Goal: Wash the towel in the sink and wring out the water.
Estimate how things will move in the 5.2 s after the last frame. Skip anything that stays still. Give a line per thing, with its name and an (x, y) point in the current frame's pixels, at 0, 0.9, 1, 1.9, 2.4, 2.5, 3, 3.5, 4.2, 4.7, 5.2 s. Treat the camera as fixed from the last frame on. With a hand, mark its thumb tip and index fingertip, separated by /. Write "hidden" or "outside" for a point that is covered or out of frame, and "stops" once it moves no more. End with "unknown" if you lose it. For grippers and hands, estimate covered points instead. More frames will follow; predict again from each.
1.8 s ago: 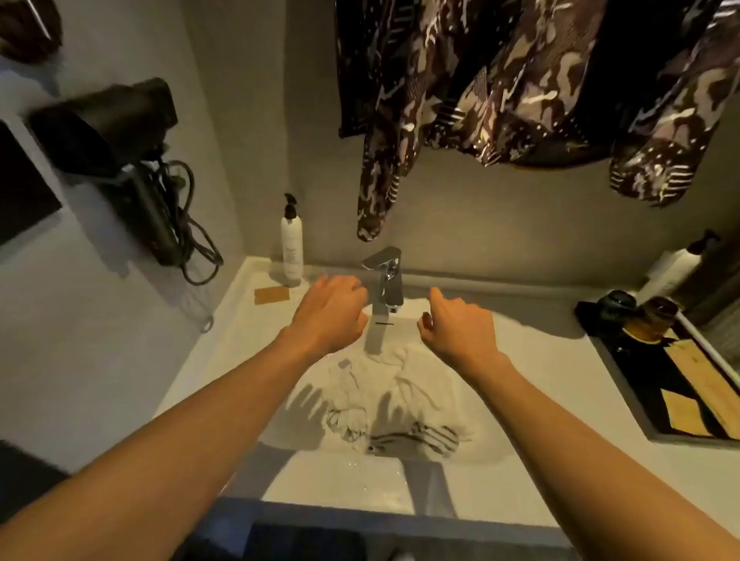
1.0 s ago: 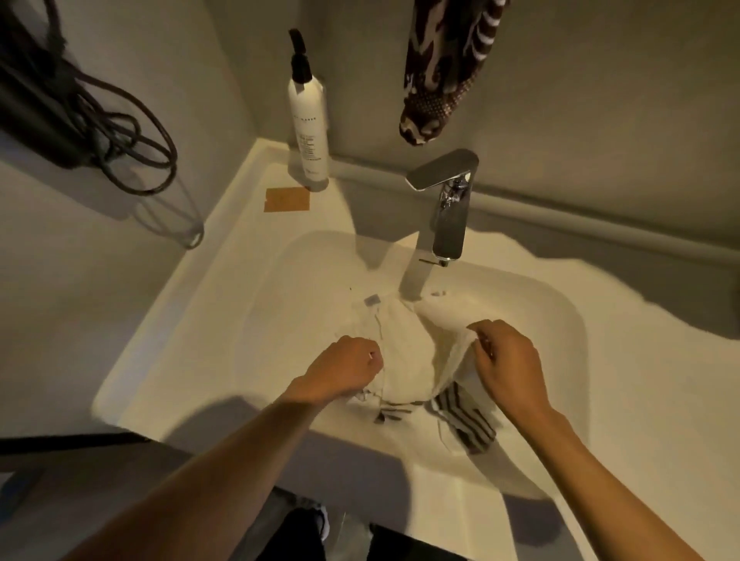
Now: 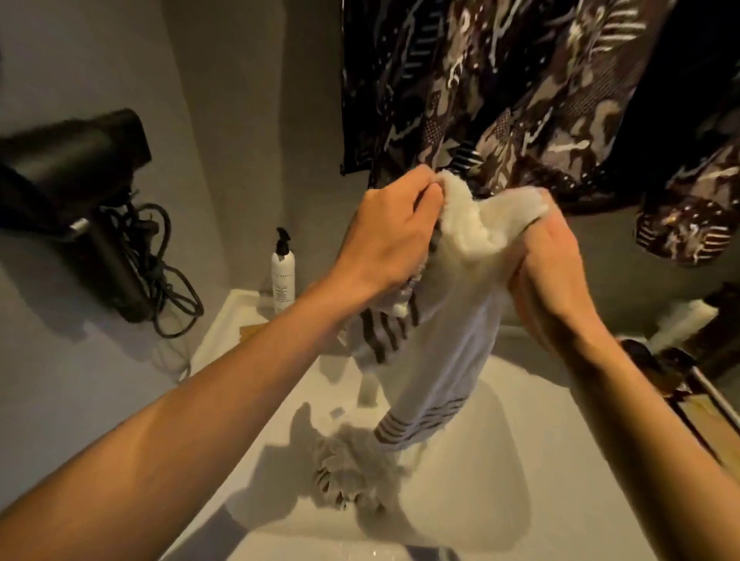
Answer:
white towel with dark stripes: (439, 312) (451, 316) (459, 342) (397, 405) (390, 410) (383, 411) (362, 435) (373, 415) (370, 404) (363, 451) (390, 402)
left hand: (433, 183)/(427, 216) (332, 393)/(369, 399) (338, 372)/(364, 379) (397, 344)/(392, 345) (385, 362)/(387, 361) (384, 364)/(384, 361) (368, 403)/(346, 400) (364, 379)/(372, 381) (382, 375)/(377, 378) (379, 426)/(361, 431) (358, 339)/(376, 342)
right hand: (506, 217)/(486, 218) (462, 234)/(443, 227) (463, 247)/(438, 242) (374, 419)/(338, 427) (389, 413)/(388, 400) (367, 426)/(375, 397) (361, 473)/(375, 435) (420, 398)/(401, 412) (359, 442)/(355, 425) (347, 485)/(368, 457) (412, 404)/(384, 407)

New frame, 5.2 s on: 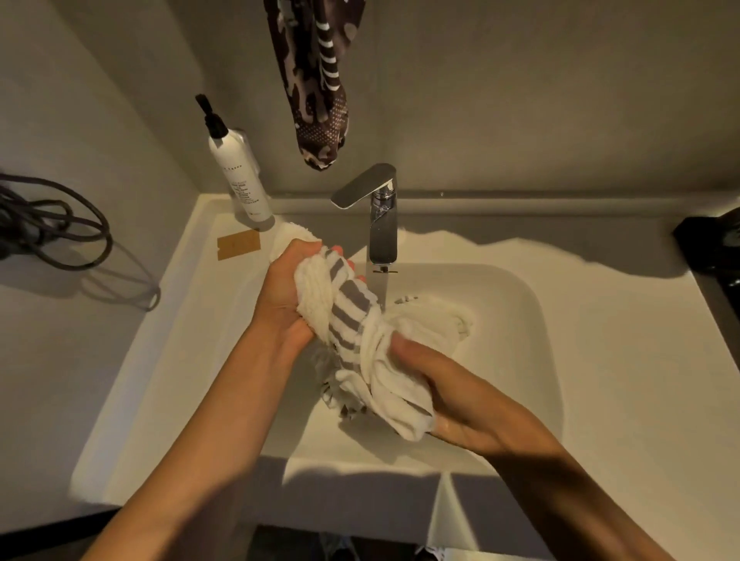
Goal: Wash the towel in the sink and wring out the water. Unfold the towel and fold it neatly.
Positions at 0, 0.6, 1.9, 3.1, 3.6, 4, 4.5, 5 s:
white towel with dark stripes: (356, 330) (374, 363) (380, 363) (431, 252) (544, 156) (493, 272) (467, 332) (474, 351)
left hand: (316, 246)/(334, 249) (376, 275)/(369, 285) (355, 280)/(383, 306) (268, 44)/(297, 93) unknown
right hand: (377, 337)/(350, 337) (371, 408)/(362, 397) (366, 416)/(380, 356) (517, 256)/(480, 242) outside/(730, 194) unknown

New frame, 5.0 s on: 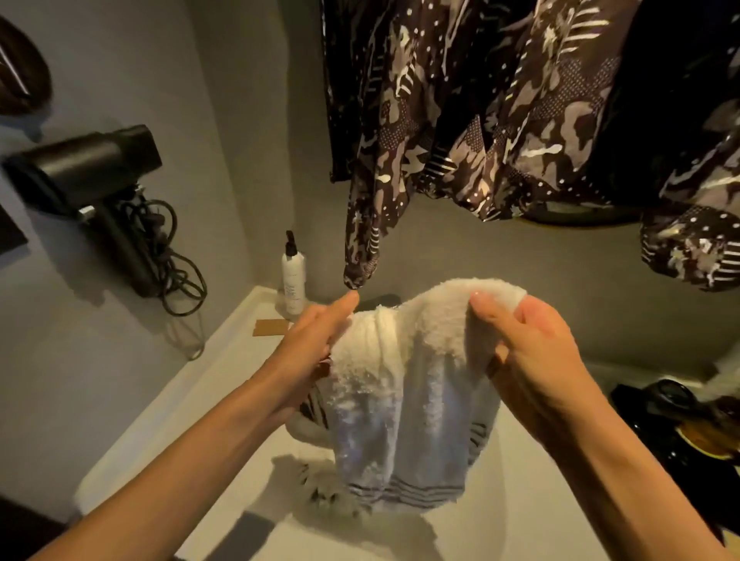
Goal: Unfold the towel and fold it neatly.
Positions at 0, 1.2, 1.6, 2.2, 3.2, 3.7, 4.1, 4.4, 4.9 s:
white towel with dark stripes: (410, 387) (435, 381) (442, 399) (430, 315) (404, 346) (366, 345) (379, 301) (397, 281) (455, 362)
left hand: (359, 302)/(356, 313) (326, 292)/(320, 304) (292, 315)/(303, 325) (277, 218)/(278, 193) (403, 221)/(396, 244) (384, 251)/(394, 238) (332, 139)/(342, 123) (354, 75)/(362, 102) (383, 328)/(461, 360)
right hand: (470, 298)/(446, 302) (562, 247)/(547, 282) (558, 280)/(531, 299) (677, 194)/(645, 200) (420, 267)/(421, 285) (445, 326)/(444, 301) (434, 255)/(432, 272) (451, 242)/(420, 219) (478, 274)/(447, 280)

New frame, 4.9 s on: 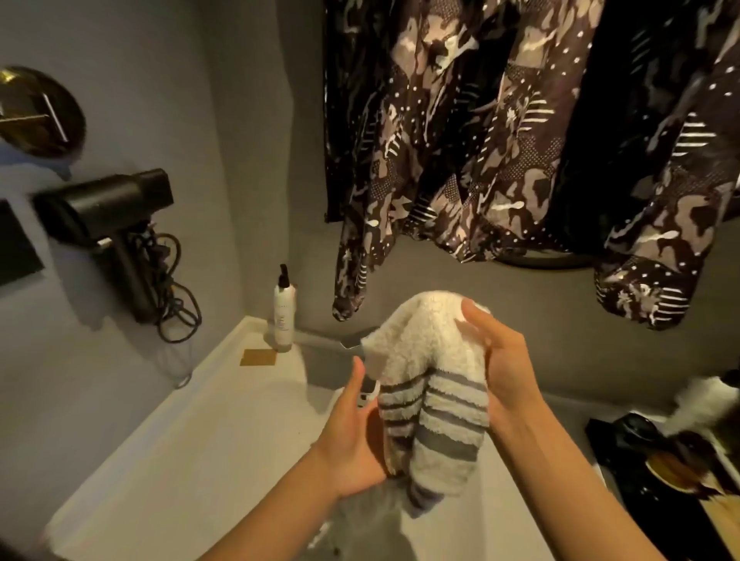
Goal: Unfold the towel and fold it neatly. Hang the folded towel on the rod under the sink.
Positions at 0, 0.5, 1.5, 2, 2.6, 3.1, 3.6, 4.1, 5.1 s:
white towel with dark stripes: (434, 387) (412, 410) outside outside outside outside outside outside hidden
left hand: (370, 356)/(440, 387) (383, 384)/(383, 369) outside outside outside outside outside outside outside
right hand: (453, 309)/(426, 313) (442, 374)/(426, 374) outside outside outside outside outside outside outside

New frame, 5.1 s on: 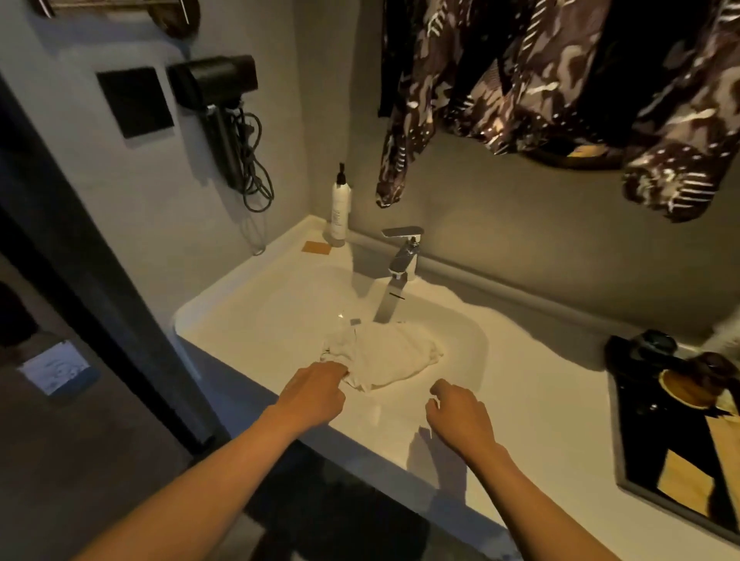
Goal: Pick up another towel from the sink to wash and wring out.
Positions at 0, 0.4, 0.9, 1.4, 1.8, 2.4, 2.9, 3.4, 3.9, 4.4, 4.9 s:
white towel with dark stripes: (379, 353) (379, 353) (371, 344) (391, 288) (418, 232) (395, 257) (421, 285) (365, 321) (367, 309) (363, 301) (350, 334)
left hand: (333, 391)/(344, 373) (331, 362)/(337, 364) (339, 343)/(346, 346) (360, 265)/(357, 270) (398, 152)/(403, 157) (408, 188)/(416, 180) (347, 291)/(373, 304) (372, 275)/(375, 288) (381, 245)/(376, 255) (390, 272)/(385, 270) (370, 309)/(367, 309)
right hand: (435, 399)/(434, 396) (391, 365)/(394, 364) (390, 341)/(395, 345) (410, 249)/(407, 242) (460, 206)/(458, 196) (407, 216)/(407, 204) (409, 221)/(410, 211) (342, 298)/(353, 284) (364, 305)/(335, 310) (355, 285)/(358, 294) (327, 325)/(357, 326)

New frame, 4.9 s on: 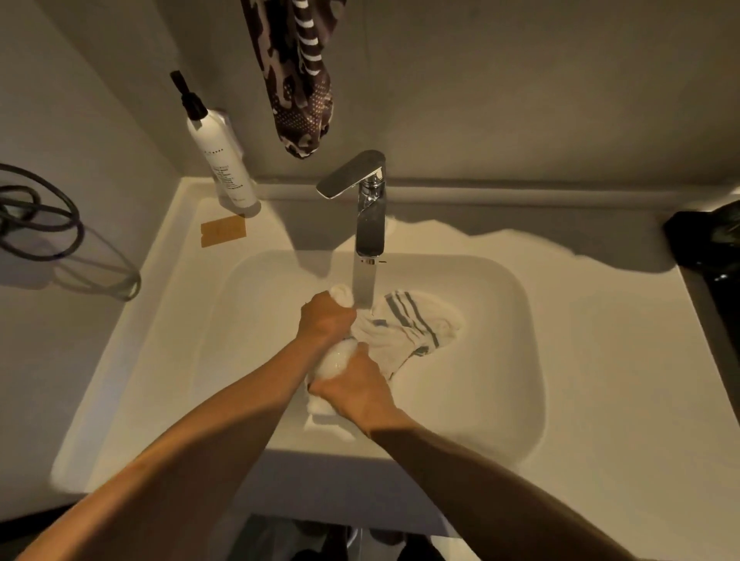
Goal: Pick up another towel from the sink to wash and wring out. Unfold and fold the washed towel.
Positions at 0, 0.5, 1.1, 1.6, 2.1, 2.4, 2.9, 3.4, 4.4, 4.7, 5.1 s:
white towel with dark stripes: (335, 356) (323, 362) (314, 325) (327, 348) (335, 358) (341, 364) (360, 347) (393, 356) (331, 274) (401, 304) (369, 175)
left hand: (348, 314)/(344, 316) (337, 304)/(330, 306) (332, 273)/(324, 271) (342, 311)/(337, 312) (345, 320)/(342, 324) (346, 316)/(345, 322) (357, 330)/(369, 346) (393, 326)/(384, 323) unknown
right hand: (301, 386)/(341, 346) (316, 369)/(313, 348) (334, 325)/(311, 298) (300, 387)/(302, 383) (305, 407)/(321, 372) (312, 392)/(318, 378) (335, 395)/(365, 337) (392, 413)/(399, 332) outside (387, 75)/(347, 95) outside/(558, 17)

